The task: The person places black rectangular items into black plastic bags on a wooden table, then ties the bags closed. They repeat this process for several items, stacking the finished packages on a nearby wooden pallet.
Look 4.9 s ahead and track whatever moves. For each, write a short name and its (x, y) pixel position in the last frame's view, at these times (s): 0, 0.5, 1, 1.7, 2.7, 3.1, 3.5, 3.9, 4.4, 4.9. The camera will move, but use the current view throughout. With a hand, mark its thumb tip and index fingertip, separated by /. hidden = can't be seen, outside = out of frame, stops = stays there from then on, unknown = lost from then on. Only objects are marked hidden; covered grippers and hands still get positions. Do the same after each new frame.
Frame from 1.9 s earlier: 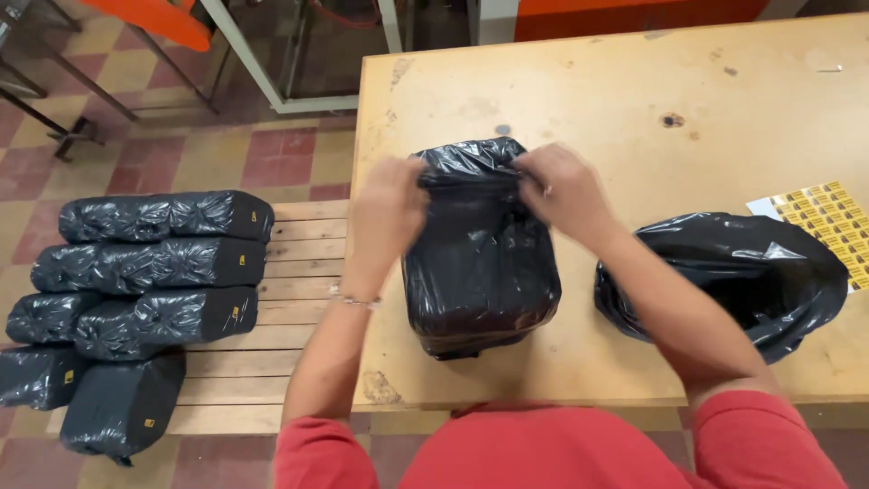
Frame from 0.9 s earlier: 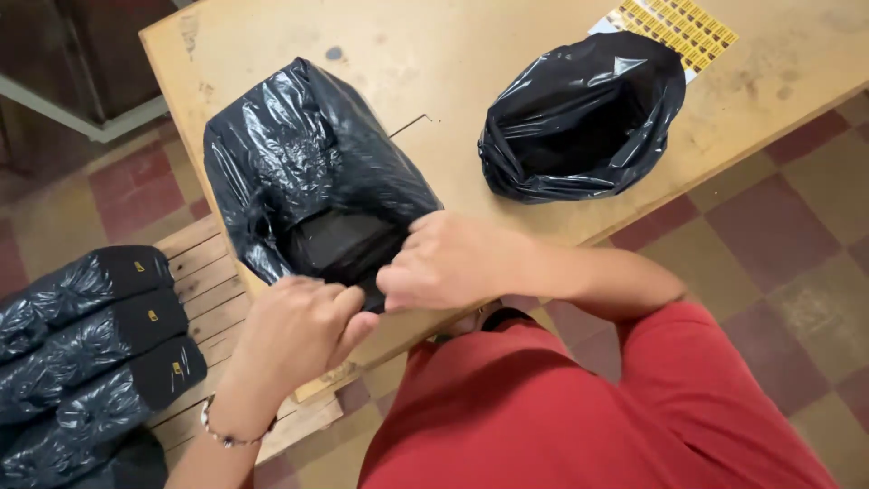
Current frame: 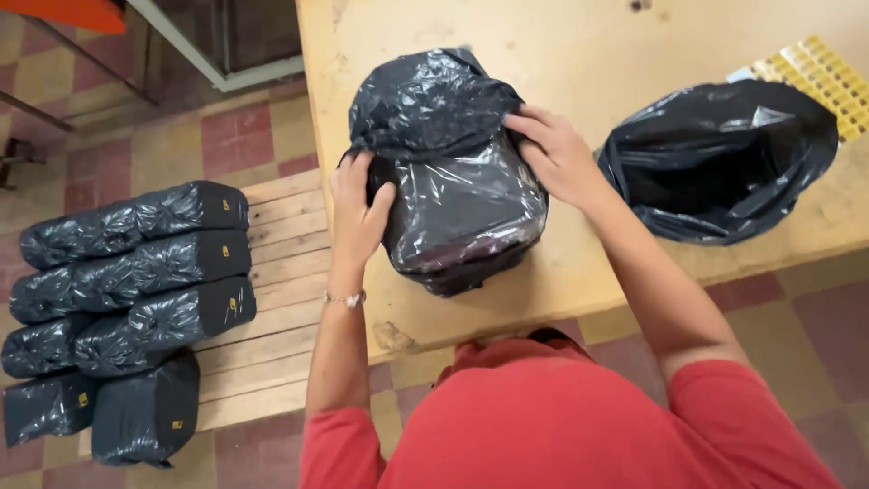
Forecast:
black plastic supply bag: (445, 156) (455, 195) stops
clear-wrapped black rectangular pack: (459, 190) (459, 190) (459, 190) (446, 154) (486, 132) (553, 131) (717, 164) (675, 188) (669, 191) (719, 188)
left hand: (389, 187)/(371, 151) (371, 84)/(363, 96) (361, 118)/(358, 119) (360, 217)/(365, 191) (465, 240)/(440, 238) (565, 256)/(551, 241) (571, 234)/(555, 207) (622, 212)/(597, 211) (616, 234)/(576, 231) (642, 203)/(631, 216)
right hand: (529, 144)/(504, 120) (460, 63)/(465, 66) (474, 89)/(480, 94) (664, 243)/(659, 262) (561, 194)/(524, 172) (598, 86)/(618, 62) (846, 76)/outside (726, 119)/(732, 116) (708, 146)/(709, 154) (746, 187)/(746, 175)

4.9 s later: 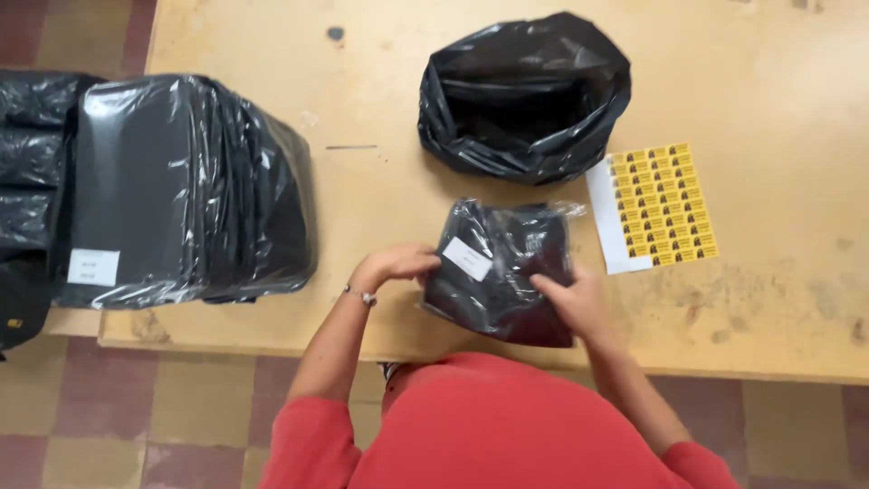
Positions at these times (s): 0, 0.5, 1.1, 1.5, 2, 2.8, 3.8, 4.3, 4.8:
black plastic packing bag: (524, 99) (478, 123) (475, 227) (469, 220) (469, 188) (477, 210) (522, 127) (523, 136) (497, 180)
clear-wrapped black rectangular pack: (502, 272) (566, 126) (515, 215) (514, 237) (488, 184) (496, 197) hidden hidden hidden
left hand: (442, 259)/(442, 265) (495, 188)/(504, 172) (437, 226)/(437, 183) (436, 142)/(425, 144) (491, 283)/(513, 235) (514, 262)/(500, 247) (389, 112)/(390, 124) (419, 136)/(416, 148) (226, 276)/(166, 225)
right hand: (528, 279)/(538, 265) (608, 112)/(625, 96) (543, 211)/(548, 192) (534, 235)/(537, 210) (484, 182)/(485, 174) (530, 190)/(564, 164) (644, 125)/(647, 103) (634, 147)/(627, 127) (544, 127)/(540, 121)

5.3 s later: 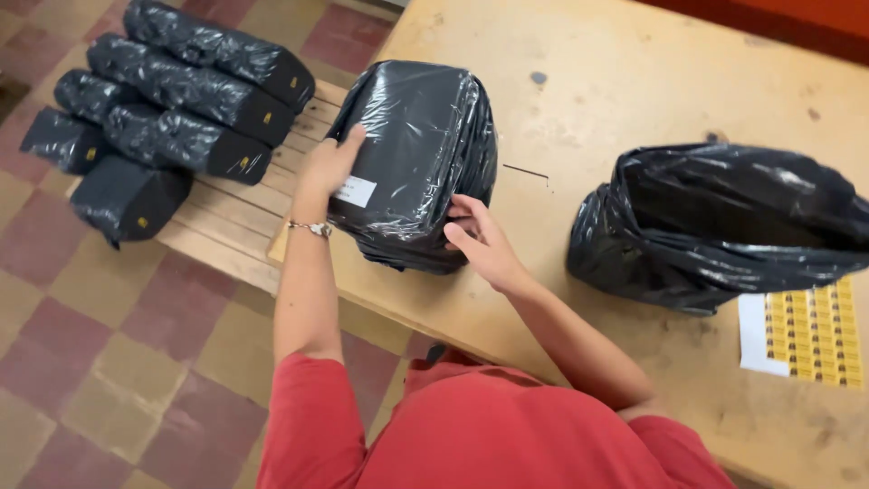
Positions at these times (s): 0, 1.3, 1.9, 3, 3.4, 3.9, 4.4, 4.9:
black plastic packing bag: (713, 228) (628, 230) (651, 248) (677, 237) (677, 237) (676, 226) (706, 227) (726, 213)
clear-wrapped black rectangular pack: (405, 149) (735, 245) (690, 298) (681, 254) (717, 245) (686, 244) (699, 245) hidden
left hand: (366, 126)/(341, 148) (649, 306)/(612, 289) (633, 173)/(620, 169) (685, 308)/(737, 283) (708, 284)/(706, 277) (674, 301)/(683, 300) (666, 326)/(665, 273) (604, 169)/(612, 171)
right hand: (449, 226)/(455, 197) (785, 249)/(776, 248) (729, 288)/(720, 281) (674, 215)/(662, 218) (695, 318)/(686, 306) (736, 233)/(734, 233) (730, 286)/(729, 277) (866, 234)/(833, 223)

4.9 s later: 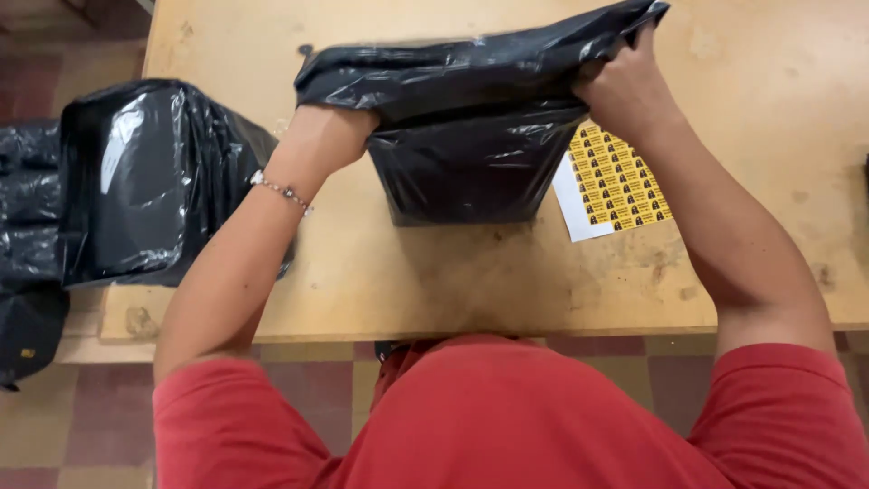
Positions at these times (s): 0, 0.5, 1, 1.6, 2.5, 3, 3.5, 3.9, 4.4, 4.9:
black plastic packing bag: (475, 122) (470, 145) (450, 169) (450, 169) (450, 169) (450, 169) (429, 210) (418, 187) (438, 151) (429, 171)
clear-wrapped black rectangular pack: (136, 179) (136, 179) (136, 179) (147, 194) (179, 203) (234, 232) (482, 132) (551, 170) (507, 190) (470, 177)
left hand: (353, 128)/(364, 126) (394, 157)/(401, 148) (158, 207)/(130, 196) (118, 182)/(131, 203) (174, 258)/(189, 289) (199, 307)/(245, 272) (444, 216)/(442, 213) (413, 223)/(413, 207) (424, 132)/(434, 87) (494, 265)/(456, 237)
right hand: (599, 89)/(572, 91) (525, 116)/(526, 77) (266, 203)/(245, 184) (214, 247)/(223, 201) (271, 208)/(274, 205) (308, 228)/(314, 202) (530, 157)/(553, 129) (588, 187)/(614, 155) (540, 187)/(552, 160) (488, 156)/(491, 140)

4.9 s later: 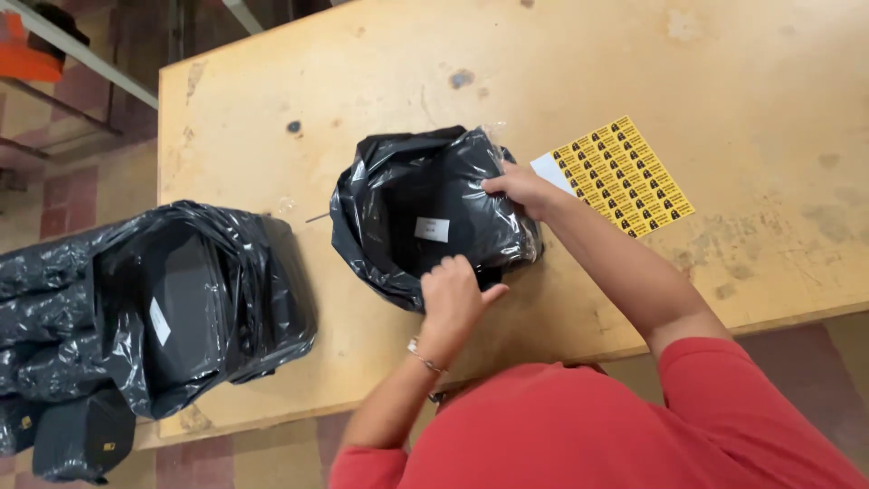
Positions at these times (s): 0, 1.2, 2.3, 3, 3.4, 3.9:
black plastic packing bag: (421, 217) (448, 199) (455, 195) stops
clear-wrapped black rectangular pack: (183, 310) (183, 310) (183, 310) (220, 301) (203, 326) (161, 323)
left hand: (506, 294)/(462, 274) (504, 292)/(492, 217) (125, 290)/(118, 296) (173, 317)/(180, 323) (183, 347)/(183, 328) (133, 366)/(76, 328)
right hand: (479, 185)/(480, 168) (525, 249)/(515, 196) (407, 168)/(398, 170) (232, 277)/(256, 266) (198, 379)/(215, 361) (229, 315)/(206, 253)

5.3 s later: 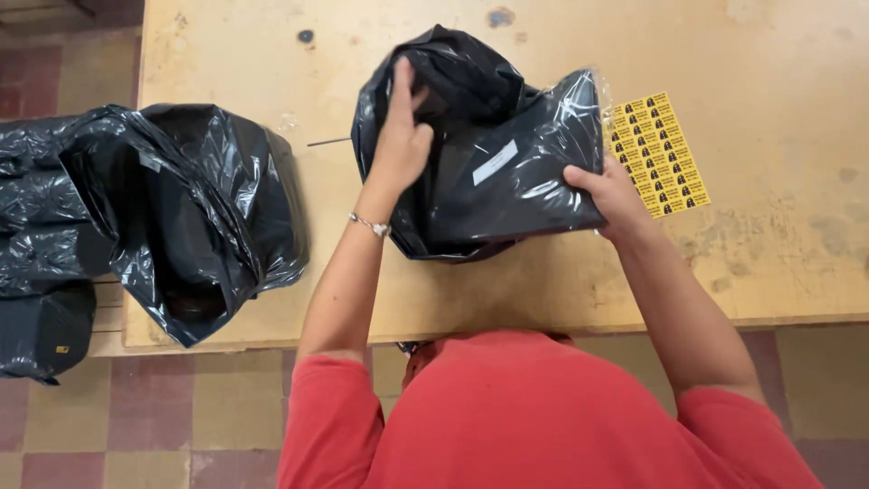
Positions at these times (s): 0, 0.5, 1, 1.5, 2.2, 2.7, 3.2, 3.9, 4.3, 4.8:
black plastic packing bag: (434, 143) (456, 168) (474, 161) (483, 172) (486, 169) (484, 171) (485, 171) (482, 178) (480, 168) (484, 186)
clear-wrapped black rectangular pack: (516, 166) (511, 141) (510, 142) (522, 152) (526, 148) (514, 148) (515, 149) (507, 166) (515, 164) (498, 197)
left hand: (418, 139)/(401, 64) (483, 271)/(434, 256) (551, 240)/(560, 234) (542, 285)/(544, 226) (487, 258)/(492, 258) (489, 263)/(493, 253) (486, 259)/(494, 245) (484, 264)/(493, 241) (494, 243)/(465, 221) (480, 213)/(487, 207)
right hand: (557, 168)/(567, 157) (536, 138)/(542, 119) (513, 153)/(516, 130) (529, 179)/(547, 161) (507, 222)/(479, 172) (502, 184)/(478, 175) (507, 198)/(480, 171) (522, 189)/(482, 155) (510, 184)/(513, 185) (502, 150)/(504, 128)

